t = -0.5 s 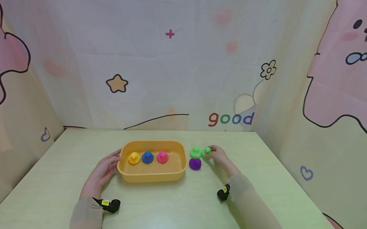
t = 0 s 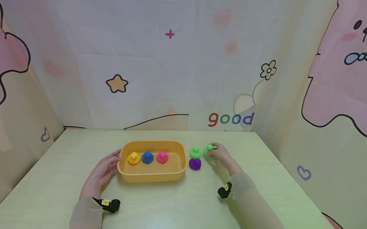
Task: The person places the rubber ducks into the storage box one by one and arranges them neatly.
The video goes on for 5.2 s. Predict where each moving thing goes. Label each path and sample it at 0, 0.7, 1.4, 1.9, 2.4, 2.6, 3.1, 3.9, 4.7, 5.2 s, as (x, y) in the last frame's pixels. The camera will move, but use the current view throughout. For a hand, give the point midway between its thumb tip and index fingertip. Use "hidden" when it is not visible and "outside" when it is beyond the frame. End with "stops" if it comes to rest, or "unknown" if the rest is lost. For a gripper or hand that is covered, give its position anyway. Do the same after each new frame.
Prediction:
green rubber duck: (208, 149) (205, 144) (182, 137) (163, 140) (147, 149) (144, 153) (137, 161) (131, 168) stops
right hand: (208, 147) (204, 141) (184, 135) (165, 138) (150, 146) (147, 150) (142, 158) (136, 164) (137, 167) (147, 154)

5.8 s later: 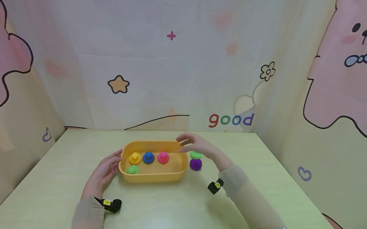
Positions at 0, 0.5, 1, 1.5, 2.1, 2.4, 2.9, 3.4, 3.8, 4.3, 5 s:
purple rubber duck: (196, 165) (196, 165) (196, 165) (196, 165) (196, 166) (197, 164) (198, 160) (200, 156) (198, 153) (189, 147) (163, 153)
right hand: (180, 143) (197, 151) (200, 158) (199, 161) (198, 162) (199, 161) (200, 157) (201, 153) (198, 150) (190, 144) (166, 149)

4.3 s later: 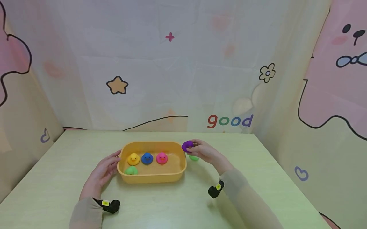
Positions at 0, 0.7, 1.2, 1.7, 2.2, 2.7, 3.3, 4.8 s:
purple rubber duck: (188, 146) (162, 152) (151, 157) (147, 161) (146, 166) (145, 168) stops
right hand: (189, 145) (165, 150) (155, 154) (150, 158) (149, 163) (149, 166) (152, 167) (193, 144)

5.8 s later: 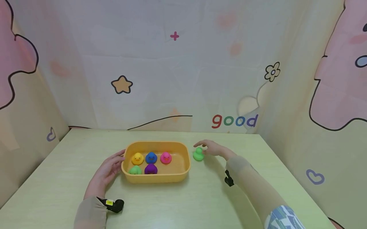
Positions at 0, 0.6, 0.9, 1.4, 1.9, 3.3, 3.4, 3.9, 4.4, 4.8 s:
green rubber duck: (198, 155) (199, 153) (201, 152) (204, 152) (203, 155) (202, 154) (202, 154) (203, 155) (204, 152) (203, 145)

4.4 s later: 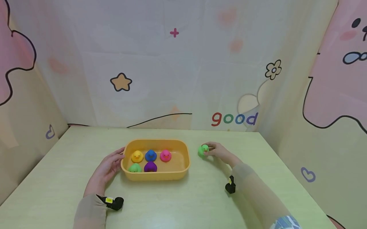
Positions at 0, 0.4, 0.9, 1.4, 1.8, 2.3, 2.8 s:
green rubber duck: (204, 150) (203, 143) (191, 140) (177, 146) (170, 153) (165, 160) (164, 165)
right hand: (203, 147) (203, 140) (193, 138) (178, 144) (173, 151) (168, 157) (166, 161)

